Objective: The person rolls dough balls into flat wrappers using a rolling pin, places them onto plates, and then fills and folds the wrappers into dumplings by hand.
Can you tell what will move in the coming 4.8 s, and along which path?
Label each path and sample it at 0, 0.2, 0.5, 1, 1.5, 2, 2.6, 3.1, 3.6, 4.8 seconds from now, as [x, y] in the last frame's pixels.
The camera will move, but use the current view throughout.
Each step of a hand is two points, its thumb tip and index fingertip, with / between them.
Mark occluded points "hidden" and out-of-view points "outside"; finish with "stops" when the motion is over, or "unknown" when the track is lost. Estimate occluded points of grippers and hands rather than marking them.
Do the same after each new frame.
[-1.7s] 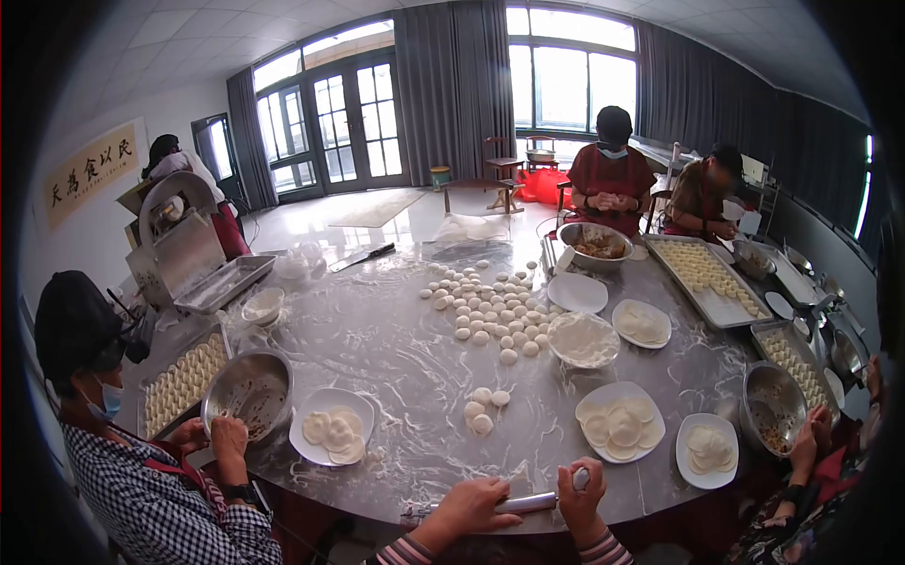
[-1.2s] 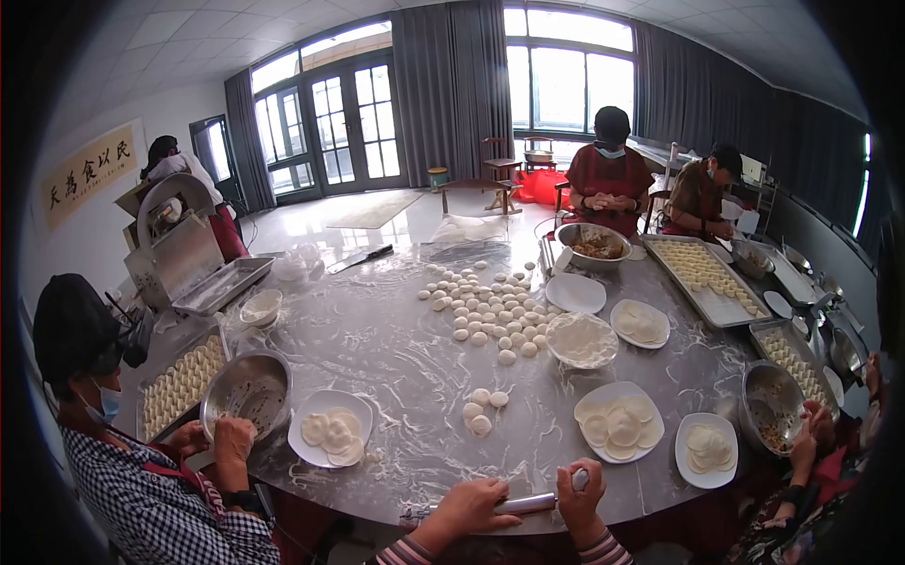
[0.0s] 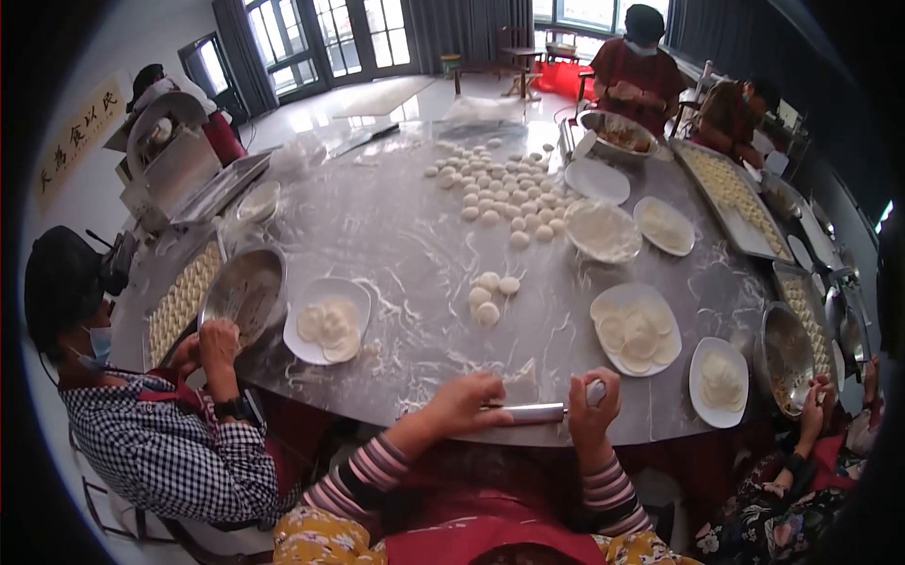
steel rolling pin with handle: [506, 414] [495, 414] [496, 414] [498, 414] [497, 392] [496, 400] [499, 401] [501, 415] [509, 422] [507, 428]
piece of dumpling dough: [488, 312] [488, 312] [491, 312] [503, 375] [510, 374] [503, 381] stops
left hand: [509, 419]/[496, 400] [470, 353]/[461, 343] [494, 311]/[484, 303] [507, 358]/[508, 348] [504, 373]/[506, 368] [496, 378]/[495, 374] [499, 378]/[497, 376] [503, 379]/[501, 380] [501, 376]/[497, 374] [505, 370]/[498, 373]
right hand: [574, 376]/[590, 376] [575, 376]/[590, 375] [574, 375]/[591, 373] [573, 375]/[591, 372] [556, 326]/[570, 320] [565, 336]/[579, 333] [565, 337]/[578, 334] [572, 362]/[586, 359] [567, 370]/[585, 364] [578, 379]/[593, 378]

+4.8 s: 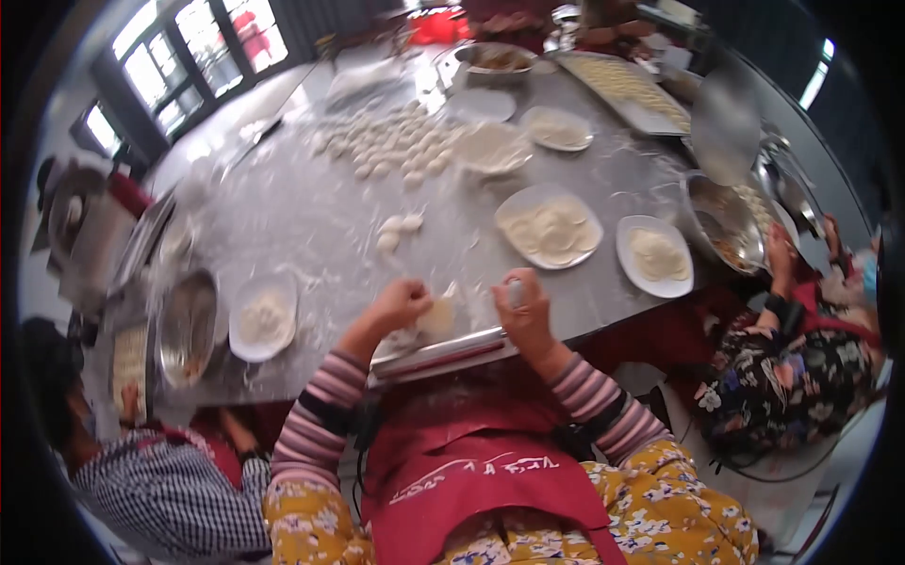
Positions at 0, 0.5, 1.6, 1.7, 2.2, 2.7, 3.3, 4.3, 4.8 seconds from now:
steel rolling pin with handle: [444, 355] [430, 349] [433, 341] [431, 328] [431, 353] [432, 352] [433, 348] [465, 348] [445, 348]
piece of dumpling dough: [437, 316] [436, 319] [444, 314] [444, 301] [439, 318] [440, 312] [436, 310] [519, 223] [531, 213]
left hand: [430, 303]/[426, 309] [432, 309]/[428, 306] [438, 314]/[436, 313] [438, 302]/[433, 301] [431, 307]/[430, 304] [432, 299]/[431, 298] [427, 295]/[422, 297] [508, 208]/[511, 210] [441, 273]/[441, 274]
right hand: [496, 286]/[510, 280] [484, 276]/[497, 271] [479, 269]/[491, 260] [460, 245]/[473, 234] [488, 285]/[500, 278] [489, 283]/[501, 275] [488, 275]/[501, 268] [494, 299]/[511, 284] [492, 291]/[507, 279]

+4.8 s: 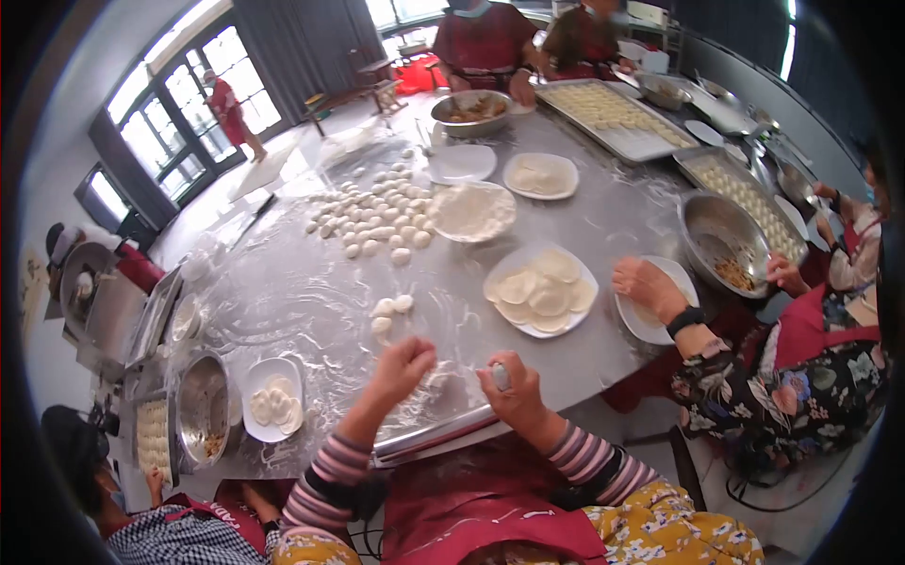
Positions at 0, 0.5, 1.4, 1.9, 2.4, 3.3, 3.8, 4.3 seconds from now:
left hand: [432, 356]/[432, 355] [433, 405]/[420, 414] stops
right hand: [480, 372]/[493, 360] [476, 357]/[487, 350] stops

